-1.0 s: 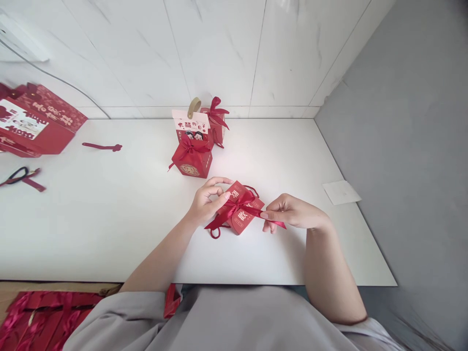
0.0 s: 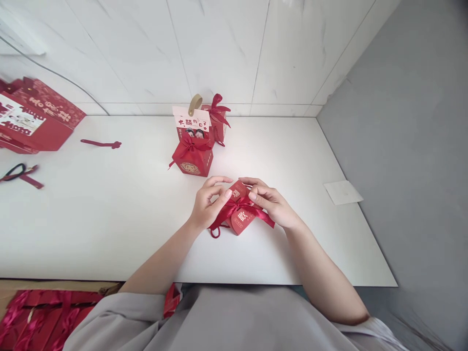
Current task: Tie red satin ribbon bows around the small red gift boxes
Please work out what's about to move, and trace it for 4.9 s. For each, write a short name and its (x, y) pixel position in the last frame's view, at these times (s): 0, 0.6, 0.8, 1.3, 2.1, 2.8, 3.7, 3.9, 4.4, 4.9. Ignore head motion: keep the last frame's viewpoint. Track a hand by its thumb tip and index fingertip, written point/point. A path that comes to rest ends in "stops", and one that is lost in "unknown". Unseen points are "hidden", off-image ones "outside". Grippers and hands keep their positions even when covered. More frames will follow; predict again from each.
left hand: (230, 191)/(232, 202) (220, 207)/(199, 219) (226, 215)/(202, 219) (227, 226)/(221, 231) (229, 221)/(219, 232) (228, 224)/(215, 232) (218, 193)/(214, 190) (232, 203)/(232, 199) (238, 199)/(235, 212) (237, 198)/(235, 211)

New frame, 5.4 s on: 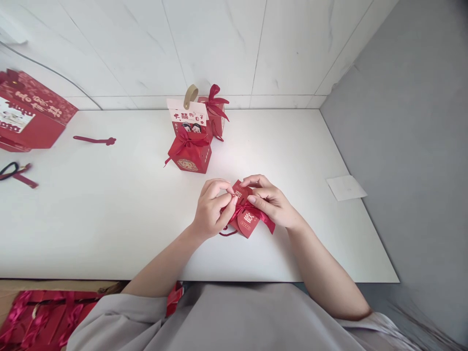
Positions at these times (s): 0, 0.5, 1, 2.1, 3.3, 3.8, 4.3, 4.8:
small red gift box with satin bow and cord handles: (242, 209) (243, 207) (241, 207) (233, 206) (229, 202) stops
left hand: (233, 198)/(230, 210) (232, 198)/(227, 210) (229, 197)/(221, 211) (224, 189)/(214, 202) (222, 192)/(211, 204) (221, 195)/(217, 201) (222, 191)/(215, 201) (215, 197)/(215, 189)
right hand: (250, 197)/(253, 213) (254, 195)/(263, 212) (254, 198)/(268, 211) (264, 203)/(271, 223) (249, 213)/(242, 223) (246, 211)/(246, 222) (249, 207)/(249, 221) (251, 204)/(258, 220)

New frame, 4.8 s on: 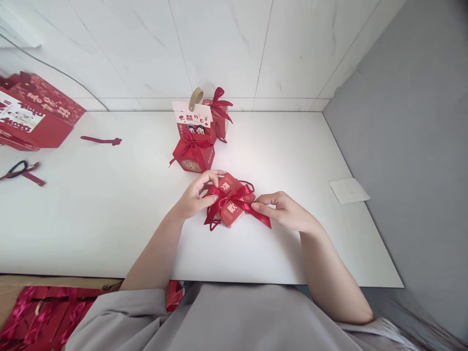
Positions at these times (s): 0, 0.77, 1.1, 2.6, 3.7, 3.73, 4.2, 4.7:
small red gift box with satin bow and cord handles: (231, 200) (233, 200) (234, 199) (239, 199) (242, 203) stops
left hand: (218, 197)/(219, 189) (221, 209)/(212, 222) (222, 203)/(208, 200) (229, 209)/(217, 215) (230, 210)/(216, 218) (230, 210)/(216, 218) (229, 214)/(216, 220) (229, 215)/(221, 221)
right hand: (254, 204)/(261, 220) (251, 197)/(254, 206) (249, 204)/(253, 215) (254, 196)/(254, 209) (255, 193)/(256, 207) (254, 193)/(257, 208) (253, 192)/(256, 206) (257, 191)/(263, 204)

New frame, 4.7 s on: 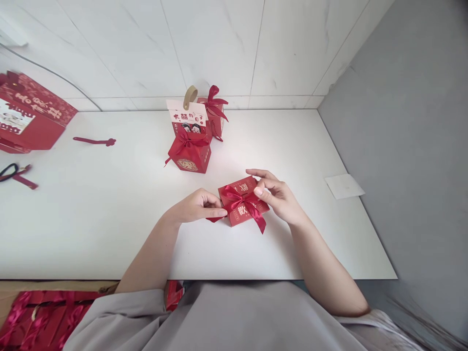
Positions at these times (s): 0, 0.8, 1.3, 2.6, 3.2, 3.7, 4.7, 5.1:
left hand: (226, 214)/(218, 220) (222, 217)/(206, 217) (220, 228)/(204, 224) (226, 211)/(217, 217) (228, 205)/(216, 199) (236, 207)/(226, 213) (230, 198)/(222, 203) (231, 199)/(227, 210)
right hand: (253, 189)/(259, 201) (251, 189)/(252, 198) (264, 179)/(260, 199) (262, 193)/(265, 196) (259, 188)/(259, 189) (264, 184)/(257, 186) (255, 204)/(247, 180) (254, 206)/(248, 183)

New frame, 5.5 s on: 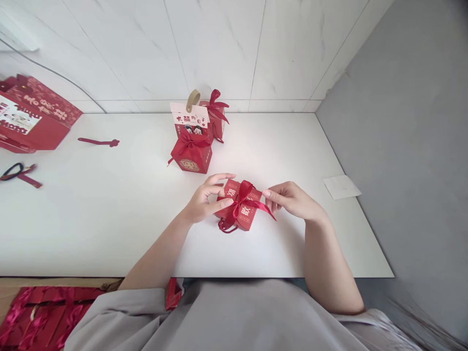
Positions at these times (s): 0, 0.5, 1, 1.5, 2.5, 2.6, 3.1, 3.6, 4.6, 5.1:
small red gift box with satin bow and cord handles: (238, 204) (236, 205) (232, 203) (233, 201) (235, 201) (235, 201) (234, 200) (234, 201) (227, 180) (229, 166)
left hand: (233, 200)/(225, 208) (229, 193)/(217, 209) (226, 190)/(214, 204) (227, 190)/(214, 204) (227, 193)/(213, 204) (226, 193)/(213, 203) (224, 190)/(217, 202) (225, 189)/(214, 202) (231, 197)/(222, 166) (217, 174)/(221, 166)
right hand: (261, 194)/(269, 210) (259, 208)/(262, 218) (266, 215)/(255, 195) (257, 200)/(254, 201) (258, 198)/(270, 210) (260, 199)/(271, 210) (265, 206)/(258, 200) (267, 216)/(263, 218) unknown

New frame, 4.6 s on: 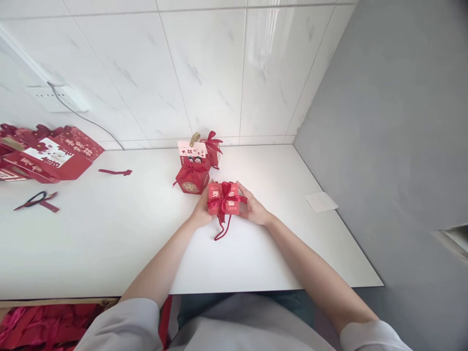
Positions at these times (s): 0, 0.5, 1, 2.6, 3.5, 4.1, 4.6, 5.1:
small red gift box with satin bow and cord handles: (224, 199) (225, 187) (230, 184) (228, 186) (231, 187) stops
left hand: (227, 213)/(220, 188) (214, 193)/(219, 188) (216, 186)/(224, 183) (214, 189)/(225, 186) (214, 190)/(225, 188) (212, 190)/(227, 187) (209, 188)/(215, 181) (220, 189)/(223, 180)

